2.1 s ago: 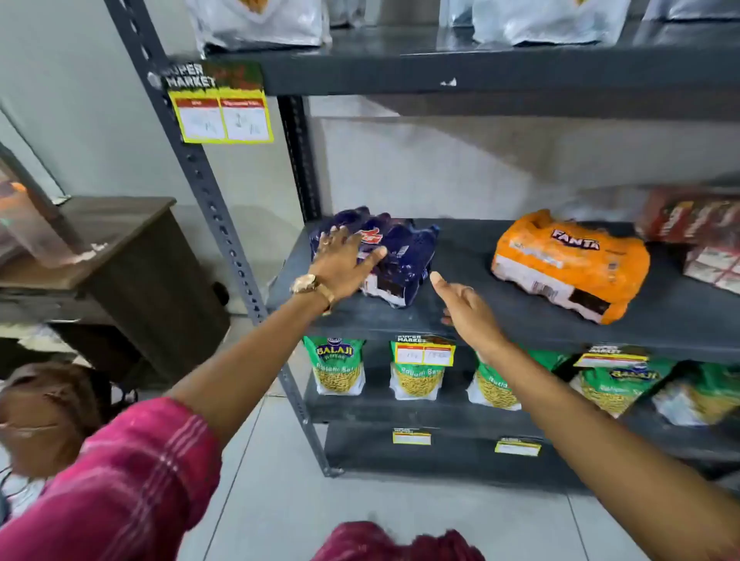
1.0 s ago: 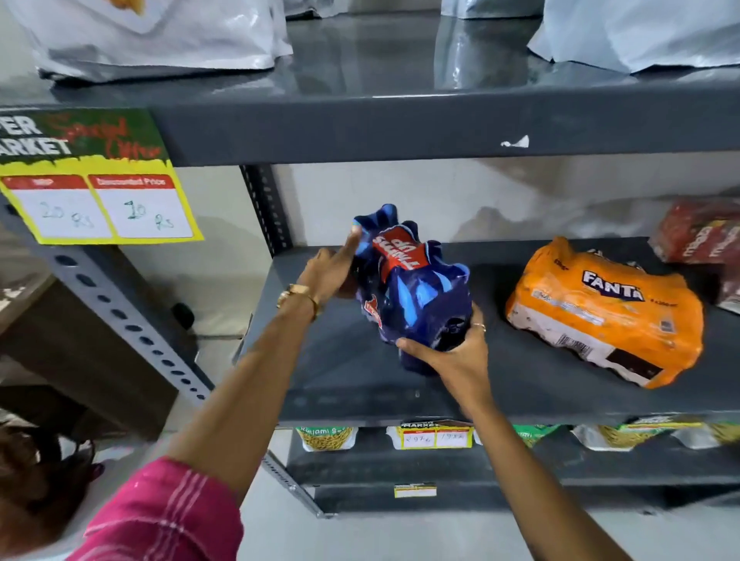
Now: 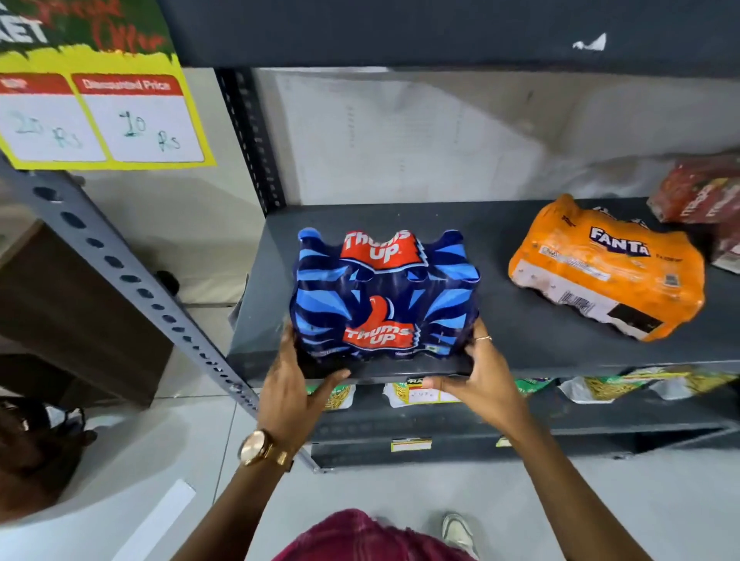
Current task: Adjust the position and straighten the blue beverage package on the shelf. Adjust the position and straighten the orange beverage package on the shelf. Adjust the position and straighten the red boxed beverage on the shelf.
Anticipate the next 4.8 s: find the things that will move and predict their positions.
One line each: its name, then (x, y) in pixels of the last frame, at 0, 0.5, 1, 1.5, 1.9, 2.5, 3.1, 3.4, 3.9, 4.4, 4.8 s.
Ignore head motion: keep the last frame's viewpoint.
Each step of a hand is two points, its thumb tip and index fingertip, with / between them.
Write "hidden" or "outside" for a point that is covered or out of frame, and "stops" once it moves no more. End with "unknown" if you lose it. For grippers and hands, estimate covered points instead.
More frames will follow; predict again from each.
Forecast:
blue Thums Up bottle pack: (384, 296) (374, 305) (342, 310) (342, 310) (342, 310) (342, 310) (342, 310) (342, 310) (342, 310) (342, 310) hidden
orange Fanta bottle pack: (607, 266) (607, 266) (607, 266) (618, 258) (638, 246) (640, 251) (604, 264) (604, 297) (603, 297) (611, 300) (611, 300)
red Maaza carton pack: (728, 249) (728, 249) (728, 249) (728, 249) (728, 249) (728, 249) (728, 249) (728, 249) (728, 249) (728, 249) outside
left hand: (348, 370)/(298, 319) (325, 372)/(287, 335) (482, 391)/(444, 354) (572, 209)/(544, 223) (584, 241)/(553, 225) (577, 232)/(589, 252) (591, 312)/(523, 300) (572, 372)/(549, 346) (573, 364)/(534, 338) outside outside
right hand: (424, 383)/(444, 320) (422, 376)/(449, 333) (710, 293)/(733, 280) (685, 254)/(658, 262) (700, 282)/(696, 219) (694, 316)/(684, 297) (715, 303)/(655, 291) (669, 382)/(667, 324) (661, 362)/(667, 333) outside outside

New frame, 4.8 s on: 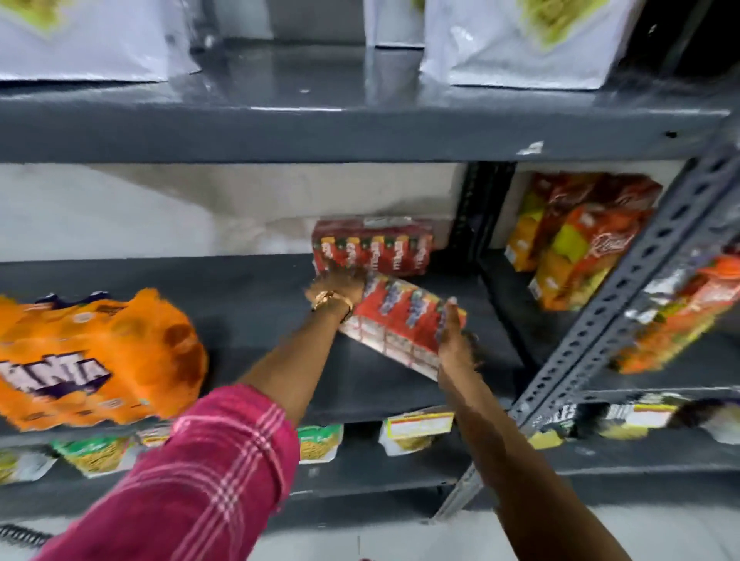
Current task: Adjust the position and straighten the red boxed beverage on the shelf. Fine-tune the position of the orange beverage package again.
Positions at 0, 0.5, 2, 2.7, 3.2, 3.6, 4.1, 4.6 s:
orange Fanta bottle pack: (87, 361) (87, 361) (87, 361) (87, 361) (87, 361) (87, 361) (87, 361) (112, 354)
red Maaza carton pack: (399, 322) (382, 320) (377, 341) (390, 364) (385, 370) (387, 367) (399, 364) (399, 364)
left hand: (364, 264)/(338, 262) (336, 298)/(312, 294) (351, 403)/(314, 376) (347, 410)/(318, 382) (323, 418)/(302, 398) (330, 409)/(309, 389) (272, 430)/(237, 380) (39, 444)/(2, 383)
right hand: (449, 293)/(443, 326) (423, 324)/(457, 285) (438, 373)/(446, 354) (451, 409)/(464, 379) (456, 405)/(465, 385) (457, 405)/(459, 394) (427, 412)/(492, 376) (144, 430)/(202, 369)

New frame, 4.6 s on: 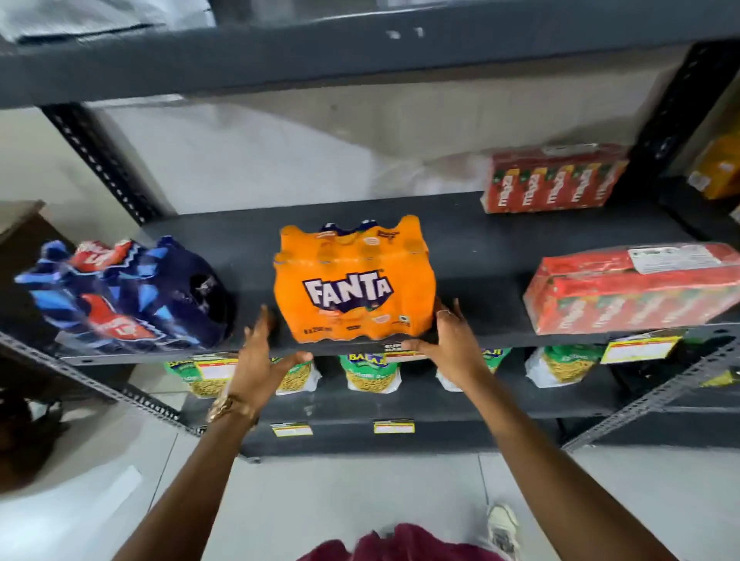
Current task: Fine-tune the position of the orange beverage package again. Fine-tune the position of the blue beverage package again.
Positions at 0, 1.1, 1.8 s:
blue Thums Up bottle pack: (127, 296) (127, 296) (196, 292)
orange Fanta bottle pack: (355, 281) (371, 283) (371, 283)
left hand: (314, 354)/(267, 307) (129, 361)/(27, 335) (107, 351)/(89, 332)
right hand: (398, 345)/(426, 295) (203, 393)/(222, 325) (196, 352)/(219, 320)

